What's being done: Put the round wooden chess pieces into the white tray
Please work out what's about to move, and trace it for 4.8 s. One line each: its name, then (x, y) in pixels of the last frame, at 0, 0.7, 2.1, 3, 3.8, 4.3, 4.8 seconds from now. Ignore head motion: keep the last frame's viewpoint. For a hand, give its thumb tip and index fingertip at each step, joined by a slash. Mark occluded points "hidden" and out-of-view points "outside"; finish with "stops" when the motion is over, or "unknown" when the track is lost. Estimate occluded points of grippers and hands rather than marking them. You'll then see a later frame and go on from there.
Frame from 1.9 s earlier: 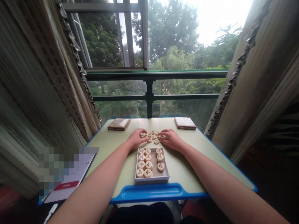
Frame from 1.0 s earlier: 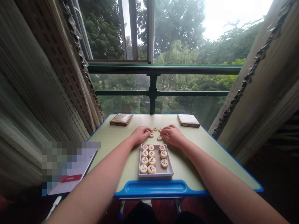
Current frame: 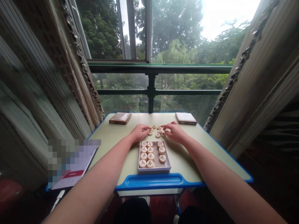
left hand: (149, 131)/(152, 129) (152, 134)/(151, 129) (147, 132)/(147, 127) (146, 131)/(147, 129) (146, 131)/(147, 127) (143, 132)/(145, 125) (146, 132)/(146, 128)
right hand: (165, 131)/(160, 128) (165, 133)/(160, 128) (169, 132)/(167, 128) (166, 130)/(166, 130) (170, 132)/(169, 131) (171, 132)/(168, 129) (169, 131)/(165, 126)

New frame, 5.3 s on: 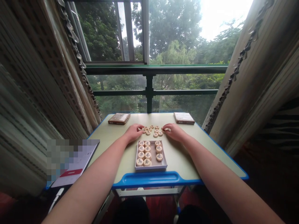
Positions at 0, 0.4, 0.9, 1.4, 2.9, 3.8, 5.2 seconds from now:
right hand: (165, 130)/(161, 129) (164, 130)/(160, 129) (158, 132)/(155, 129) (158, 132)/(155, 129) (164, 132)/(159, 129) (161, 132)/(161, 130) (161, 132)/(162, 129)

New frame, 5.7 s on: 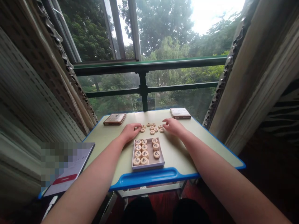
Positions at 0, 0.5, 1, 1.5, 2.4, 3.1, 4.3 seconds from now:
right hand: (163, 125)/(162, 123) (163, 126)/(163, 127) (163, 126)/(161, 125) (162, 135)/(161, 131) (165, 128)/(161, 126) (162, 128)/(161, 127) (154, 126)/(152, 126)

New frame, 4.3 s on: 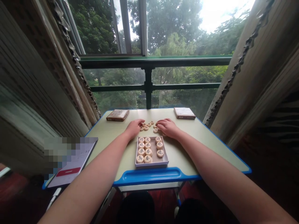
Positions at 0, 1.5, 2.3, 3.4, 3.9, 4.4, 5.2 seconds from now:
left hand: (140, 125)/(145, 121) (154, 122)/(154, 121) (141, 126)/(142, 124) (147, 126)/(148, 123) (144, 126)/(148, 123) (139, 128)/(145, 123) (153, 127)/(153, 121)
right hand: (158, 125)/(156, 124) (153, 127)/(155, 121) (161, 123)/(162, 123) (160, 129)/(157, 128) (157, 131)/(154, 130) (165, 131)/(162, 130) (155, 129)/(152, 125)

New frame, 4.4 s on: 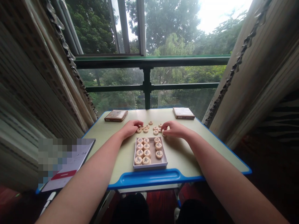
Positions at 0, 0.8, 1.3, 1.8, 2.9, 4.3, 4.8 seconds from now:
round wooden chess piece: hidden (155, 127) (154, 128) (158, 154) stops
left hand: (138, 129)/(144, 124) (152, 128)/(152, 122) (151, 126)/(150, 126) (150, 134)/(148, 134) (151, 132)/(148, 133) (149, 127)/(149, 124) (152, 135)/(154, 129)
right hand: (165, 132)/(161, 131) (153, 130)/(151, 125) (155, 131)/(152, 126) (163, 160)/(158, 151) (163, 157)/(156, 152) (167, 151)/(172, 148) (154, 133)/(150, 129)

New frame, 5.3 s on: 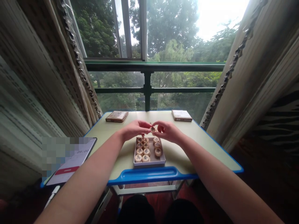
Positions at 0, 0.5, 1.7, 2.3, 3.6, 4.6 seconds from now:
round wooden chess piece: (153, 129) (159, 150) (159, 158) stops
left hand: (152, 131)/(153, 128) (151, 126)/(151, 127) (150, 128)/(150, 130) (149, 126)/(148, 131) (148, 128)/(147, 128) (148, 129)/(149, 130)
right hand: (153, 133)/(152, 128) (162, 154)/(159, 146) (165, 155)/(163, 156) (164, 156)/(160, 157) (156, 127)/(155, 129) (158, 128)/(157, 128)

